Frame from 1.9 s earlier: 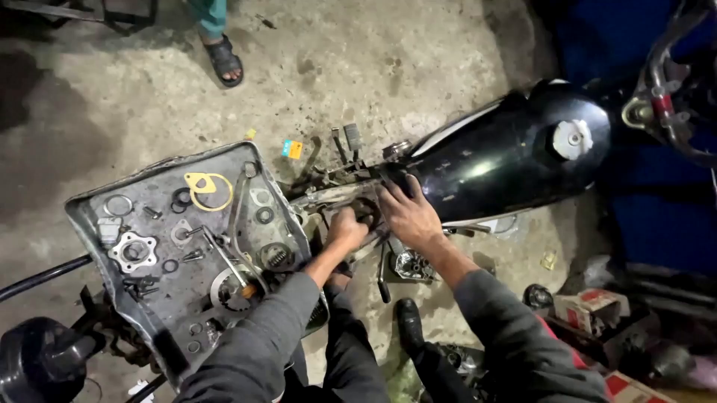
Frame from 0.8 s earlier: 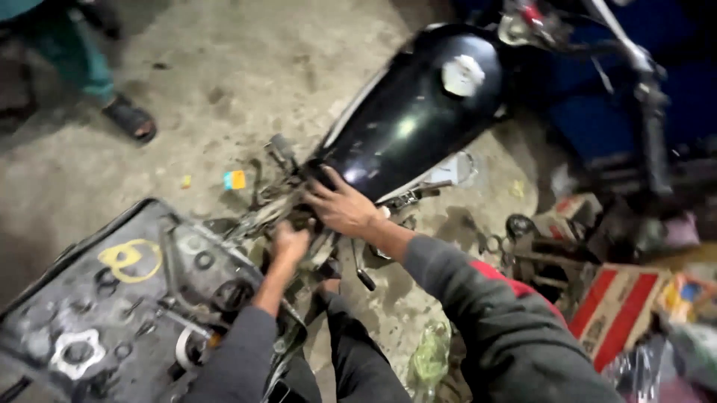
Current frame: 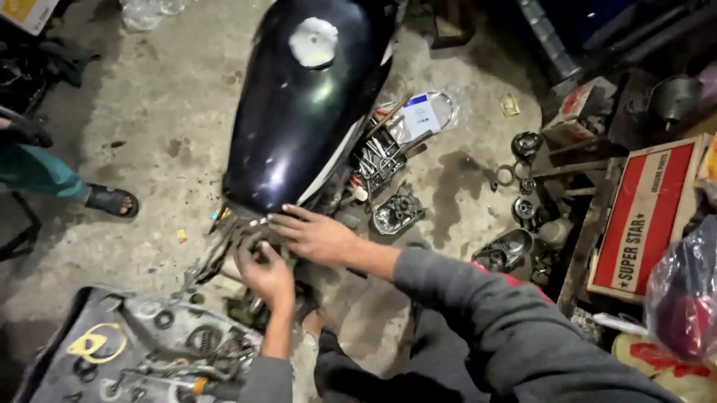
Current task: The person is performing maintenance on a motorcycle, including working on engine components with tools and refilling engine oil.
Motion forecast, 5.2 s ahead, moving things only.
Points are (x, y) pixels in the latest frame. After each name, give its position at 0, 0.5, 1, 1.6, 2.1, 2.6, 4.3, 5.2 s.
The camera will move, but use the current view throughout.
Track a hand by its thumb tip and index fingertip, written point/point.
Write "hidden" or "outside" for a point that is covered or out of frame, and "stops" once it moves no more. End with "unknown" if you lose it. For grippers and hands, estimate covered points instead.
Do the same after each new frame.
metal T-handle socket wrench: hidden hidden hidden (385, 168) (390, 158) (386, 154) (423, 209) (286, 226)
left hand: (260, 242)/(251, 234) (424, 211)/(422, 206) (405, 218)/(403, 204) (398, 222)/(392, 209) (402, 223)/(396, 210) (400, 207)/(393, 199) (353, 212)/(346, 212) (260, 215)/(263, 211)
right hand: (285, 243)/(285, 241) (439, 194)/(434, 190) (378, 166)/(374, 162) (378, 156)/(371, 152) (391, 152)/(387, 144) (386, 163)/(385, 161) (483, 193)/(460, 183) (235, 267)/(230, 272)

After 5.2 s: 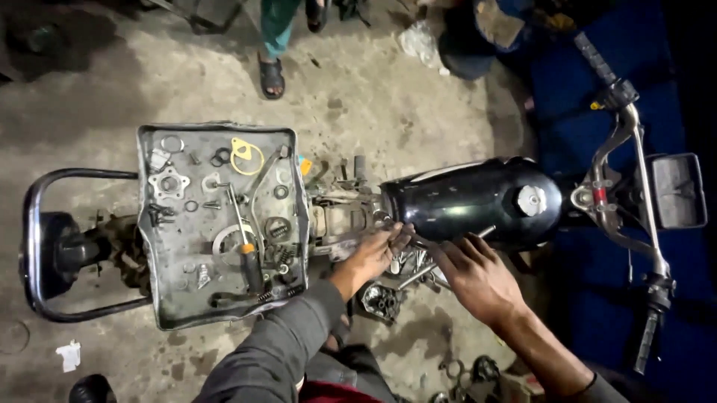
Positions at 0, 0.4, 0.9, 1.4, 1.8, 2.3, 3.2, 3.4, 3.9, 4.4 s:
metal T-handle socket wrench: (435, 255) (435, 235) (419, 206) (433, 203) (443, 203) (444, 205) (452, 211) (454, 212) (449, 213) (448, 208)
left hand: (399, 223)/(401, 222) (394, 227)/(397, 223) (423, 217)/(426, 216) (415, 215)/(417, 212) (407, 203)/(421, 206) (419, 216)/(430, 201) (414, 215)/(424, 213) (415, 218)/(426, 205) (413, 218)/(424, 206) (405, 222)/(421, 204)
right hand: (447, 256)/(432, 250) (433, 235)/(426, 232) (427, 225)/(437, 213) (416, 185)/(433, 207) (468, 198)/(453, 183) (466, 215)/(438, 192) (469, 219)/(458, 193) (453, 235)/(459, 206) (468, 215)/(459, 209) (464, 215)/(444, 199)

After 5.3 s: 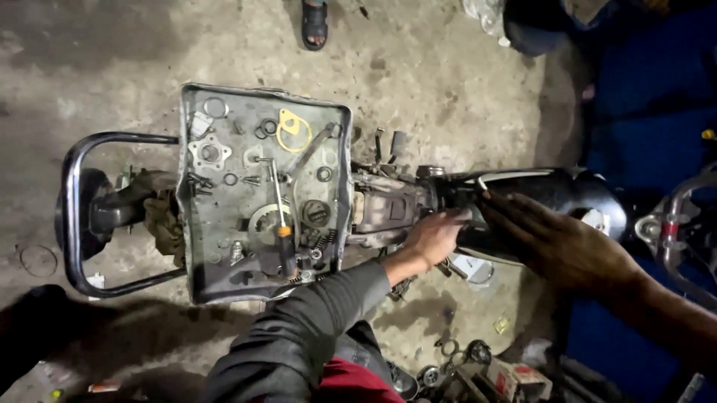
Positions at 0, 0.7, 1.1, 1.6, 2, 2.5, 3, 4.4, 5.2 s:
metal T-handle socket wrench: (484, 208) (505, 225) (476, 218) (475, 229) (512, 229) (493, 243) (497, 217) (472, 235) (489, 227)
left hand: (452, 231)/(472, 218) (444, 227)/(468, 217) (437, 233)/(465, 222) (458, 166)/(470, 169) (592, 204)/(589, 192) (472, 235)/(476, 213) (487, 151)/(505, 137) (442, 211)/(443, 191) (486, 141)/(487, 184)
right hand: (532, 242)/(482, 220) (508, 237)/(495, 227) (506, 229)/(510, 222) (478, 246)/(472, 234) (497, 225)/(470, 235) (482, 251)/(504, 217) (502, 240)/(511, 236) (488, 229)/(499, 228) (481, 238)/(477, 246)

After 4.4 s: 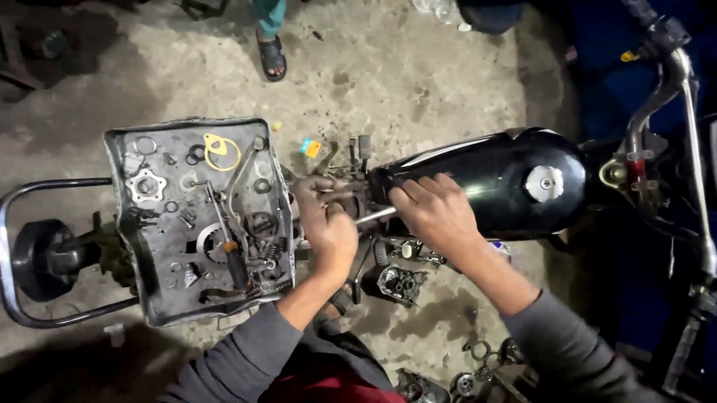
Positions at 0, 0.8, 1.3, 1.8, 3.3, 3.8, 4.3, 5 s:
metal T-handle socket wrench: (376, 215) (377, 202) (393, 202) (412, 180) (381, 211) (399, 206) (370, 204) (385, 188)
left hand: (341, 196)/(331, 176) (352, 118)/(369, 159) (457, 138)/(429, 171) (374, 186)/(386, 173) (370, 230)/(376, 210) (392, 207)/(407, 188) (331, 137)/(338, 145) (423, 110)/(405, 148)
right hand: (395, 206)/(405, 202) (369, 214)/(374, 223) (371, 200)/(368, 212) (404, 203)/(406, 196) (388, 203)/(397, 202) (403, 211)/(416, 208) (371, 217)/(380, 228) (369, 196)/(363, 215)

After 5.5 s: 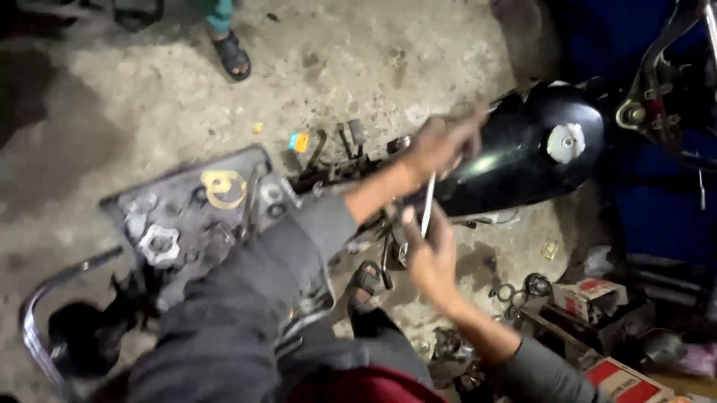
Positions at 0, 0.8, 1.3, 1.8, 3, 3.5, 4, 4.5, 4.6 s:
metal T-handle socket wrench: (429, 201) (407, 216) (397, 221) (416, 233) (426, 236) (398, 213) (470, 329) (453, 247) (446, 233)
left hand: (474, 114)/(472, 151) (389, 203)/(395, 206) (378, 201)/(383, 198) (384, 237)/(389, 233) (411, 224)/(402, 229) (379, 215)/(404, 188) (419, 308)/(430, 292) (435, 268)/(440, 255) (442, 265)/(443, 257)
right hand: (405, 221)/(401, 225) (426, 234)/(427, 236) (414, 232)/(420, 215) (432, 222)/(438, 220) (448, 215)/(446, 221) (418, 222)/(422, 212) (497, 337)/(487, 340) (458, 258)/(460, 257) (445, 238)/(446, 236)

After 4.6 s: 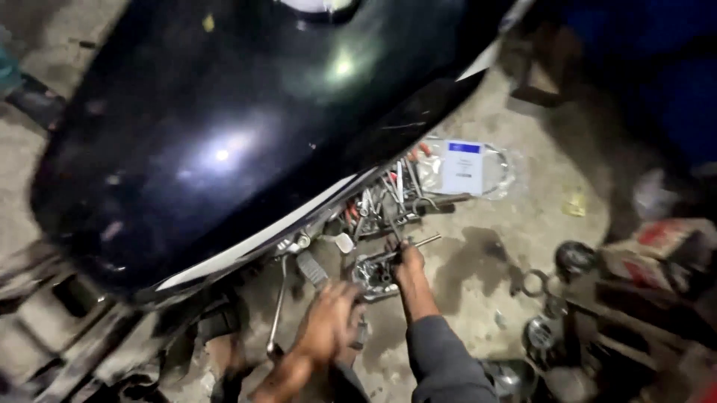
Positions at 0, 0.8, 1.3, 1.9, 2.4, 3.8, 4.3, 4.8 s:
left hand: (361, 308)/(364, 290) (272, 159)/(235, 59) (161, 73)/outside (160, 59)/outside outside unknown
right hand: (401, 243)/(402, 239) (438, 208)/(438, 167) (392, 138)/(412, 134) (388, 149)/(404, 128) (431, 188)/(505, 178) unknown

